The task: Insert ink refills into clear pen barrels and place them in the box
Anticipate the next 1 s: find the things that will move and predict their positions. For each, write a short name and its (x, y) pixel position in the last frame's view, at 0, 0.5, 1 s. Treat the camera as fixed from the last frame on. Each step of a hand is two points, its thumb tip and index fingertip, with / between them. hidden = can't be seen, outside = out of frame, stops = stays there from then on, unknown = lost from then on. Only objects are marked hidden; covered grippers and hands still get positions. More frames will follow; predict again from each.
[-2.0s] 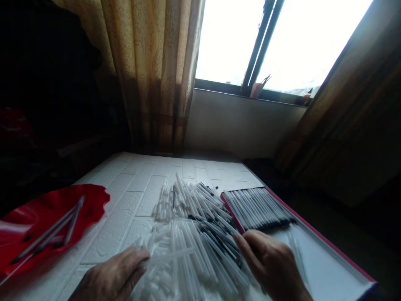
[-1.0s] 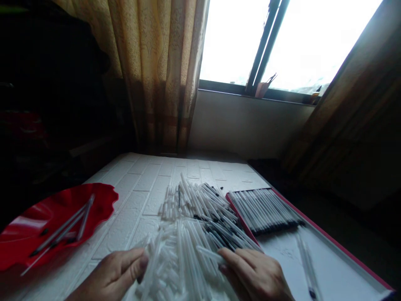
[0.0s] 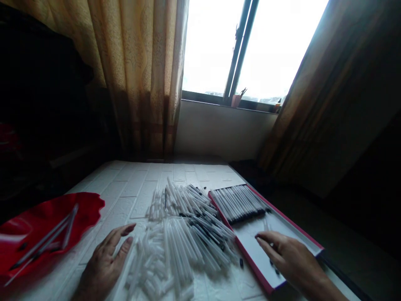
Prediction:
clear pen: (268, 230) (274, 244) (275, 258)
left hand: (132, 238)/(132, 228) (127, 222)/(126, 221) (176, 249)/(186, 237)
right hand: (260, 236)/(253, 238) (270, 238)/(272, 244) (267, 244)/(268, 242)

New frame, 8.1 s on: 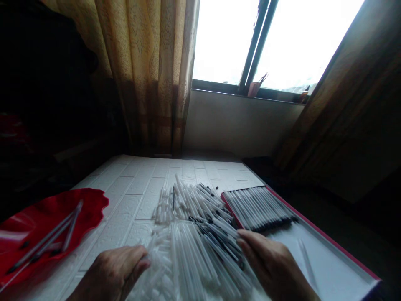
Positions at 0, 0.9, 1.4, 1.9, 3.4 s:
clear pen: (308, 267) (308, 267) (308, 267) (327, 265) (173, 271)
right hand: (232, 244)/(224, 246) (268, 261)/(262, 269) (320, 266)/(314, 271) (322, 261)/(312, 255) (201, 262)/(209, 274)

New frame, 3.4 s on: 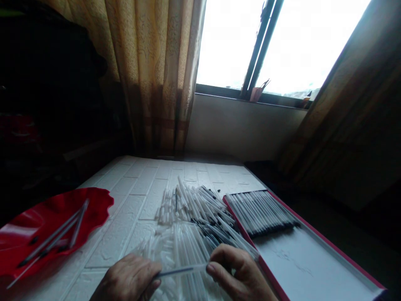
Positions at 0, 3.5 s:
clear pen: (179, 270) (179, 262)
right hand: (204, 263)/(212, 276) (222, 245)/(221, 258)

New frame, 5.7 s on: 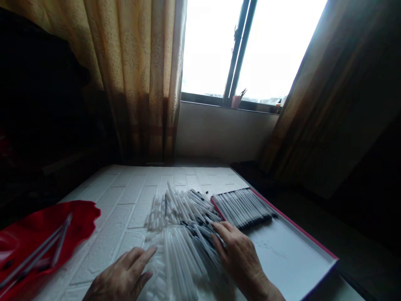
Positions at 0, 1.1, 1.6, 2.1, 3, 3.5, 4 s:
shallow red-edged box: (268, 236) hidden (288, 255) stops
clear pen: hidden hidden hidden hidden (181, 263) (168, 263) (171, 269)
left hand: (150, 273)/(157, 250) (150, 281)/(155, 261) (149, 282)/(154, 263) unknown

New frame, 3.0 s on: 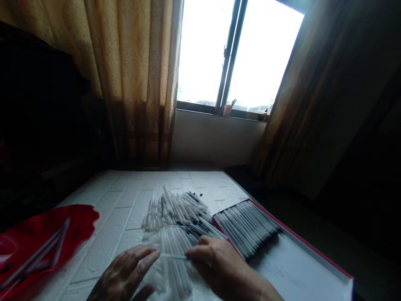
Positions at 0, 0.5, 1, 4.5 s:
clear pen: (177, 257) (165, 256) (168, 263) hidden
left hand: (154, 285)/(160, 256) (146, 269)/(149, 260) (148, 271)/(151, 268) unknown
right hand: (195, 256)/(185, 261) (189, 232)/(190, 256) (190, 250)/(189, 272) unknown

